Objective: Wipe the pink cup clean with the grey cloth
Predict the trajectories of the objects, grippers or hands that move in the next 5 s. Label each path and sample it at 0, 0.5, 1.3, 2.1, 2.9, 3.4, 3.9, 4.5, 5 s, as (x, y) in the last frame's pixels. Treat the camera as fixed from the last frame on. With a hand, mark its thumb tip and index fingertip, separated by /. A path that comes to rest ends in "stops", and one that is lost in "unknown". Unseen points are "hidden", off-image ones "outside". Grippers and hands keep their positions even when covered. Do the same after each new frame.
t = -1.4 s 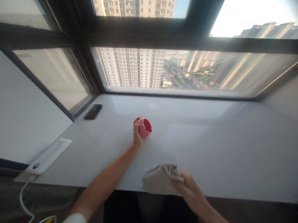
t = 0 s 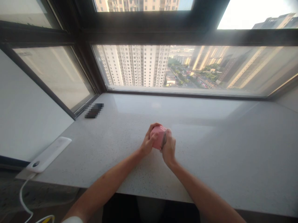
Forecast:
grey cloth: (164, 139) (165, 139) (168, 133) hidden hidden hidden (163, 144) (163, 141) (164, 140)
left hand: (158, 135)/(160, 127) (160, 135)/(161, 128) (167, 150)/(164, 128) (165, 146)/(163, 131) (167, 149)/(164, 127) (163, 141)/(162, 131) (158, 134)/(162, 130) (154, 129)/(158, 124) (159, 136)/(159, 127)
right hand: (168, 129)/(161, 138) (166, 128)/(161, 137) (169, 127)/(161, 134) (169, 128)/(163, 137) (167, 127)/(163, 134) (168, 129)/(163, 139) (164, 131)/(163, 144) (163, 130)/(165, 143) (165, 130)/(164, 142)

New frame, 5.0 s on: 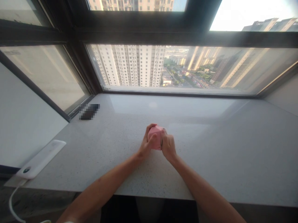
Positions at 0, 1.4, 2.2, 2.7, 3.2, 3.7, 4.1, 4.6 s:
grey cloth: (162, 139) (163, 137) (164, 139) (156, 143) (168, 133) (168, 137) stops
left hand: (156, 136)/(157, 126) (160, 144)/(159, 130) (156, 134)/(159, 128) (151, 130)/(156, 126) (166, 154)/(159, 124) (165, 151)/(158, 127) (158, 140)/(159, 129) (162, 156)/(158, 125)
right hand: (162, 129)/(162, 141) (164, 128)/(162, 139) (161, 135)/(161, 146) (147, 146)/(149, 144) (164, 129)/(160, 129) (170, 128)/(161, 134) (160, 138)/(162, 148) (166, 127)/(161, 134)

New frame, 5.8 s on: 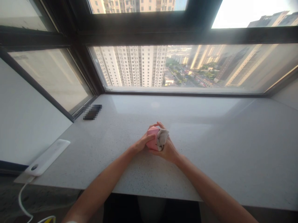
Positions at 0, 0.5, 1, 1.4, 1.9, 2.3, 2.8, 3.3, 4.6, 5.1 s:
pink faceted cup: (155, 138) (161, 135) (159, 137) (155, 142) (162, 138) (160, 139) (158, 138) (156, 142) (159, 141) (159, 141)
grey cloth: (162, 138) (170, 131) (169, 131) (165, 138) (171, 130) (170, 132) (169, 133) (166, 136) (170, 133) (170, 133)
left hand: (154, 136)/(158, 126) (163, 155)/(156, 124) (165, 152)/(158, 126) (157, 144)/(165, 139) (166, 156)/(159, 129) (165, 154)/(161, 129) (165, 153)/(159, 129) (158, 144)/(162, 133) (165, 155)/(160, 129) (164, 155)/(160, 129)
right hand: (148, 151)/(153, 130) (158, 136)/(158, 128) (169, 131)/(165, 123) (163, 139)/(157, 140) (169, 127)/(160, 127) (167, 130)/(165, 122) (166, 131)/(162, 125) (163, 136)/(157, 133) (168, 131)/(164, 124) (167, 131)/(163, 125)

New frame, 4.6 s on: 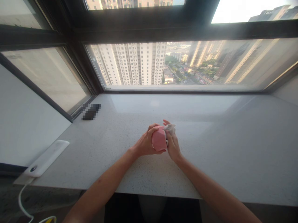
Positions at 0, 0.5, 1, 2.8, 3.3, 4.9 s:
right hand: (167, 130)/(164, 122) (167, 130)/(162, 123) (166, 130)/(162, 123) (168, 128)/(161, 129) (166, 128)/(163, 132) (158, 136)/(159, 125)

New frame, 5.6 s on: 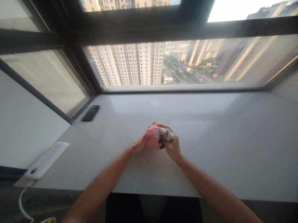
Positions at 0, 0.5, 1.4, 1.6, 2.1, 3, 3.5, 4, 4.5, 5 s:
left hand: (147, 136)/(156, 125) (160, 147)/(154, 128) (157, 143)/(156, 124) (163, 154)/(150, 122) (162, 151)/(157, 123) (161, 148)/(154, 128) (161, 148)/(155, 127) (162, 150)/(153, 125) (163, 149)/(153, 123) (159, 148)/(151, 122)
right hand: (159, 134)/(158, 127) (159, 132)/(158, 128) (160, 132)/(159, 126) (161, 131)/(159, 127) (160, 133)/(157, 126) (160, 131)/(158, 124) (159, 133)/(159, 125) (160, 134)/(161, 123) (159, 136)/(161, 121) (157, 139)/(155, 136)

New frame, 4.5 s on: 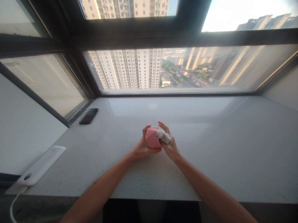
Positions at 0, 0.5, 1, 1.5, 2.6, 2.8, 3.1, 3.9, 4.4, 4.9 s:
pink faceted cup: (153, 138) (151, 136) (150, 138) (148, 134) (153, 139) (150, 138) (150, 139) (150, 137) (155, 136) (153, 136)
grey cloth: (163, 136) (161, 138) (160, 140) (159, 140) (164, 136) (161, 139) (160, 142) (159, 143) (166, 134) (165, 138)
left hand: (161, 152)/(151, 126) (158, 151)/(150, 125) (151, 140)/(155, 130) (154, 143)/(148, 124) (156, 151)/(152, 130) (156, 152)/(151, 126) (153, 143)/(151, 124) (152, 136)/(153, 126) (161, 149)/(152, 124) (158, 149)/(149, 122)
right hand: (158, 139)/(159, 124) (155, 142)/(153, 139) (160, 140)/(157, 143) (156, 142)/(153, 142) (156, 141)/(156, 141) (154, 143)/(155, 144) (155, 142)/(153, 144) (156, 142)/(153, 146) (158, 135)/(158, 135) (159, 137)/(158, 138)

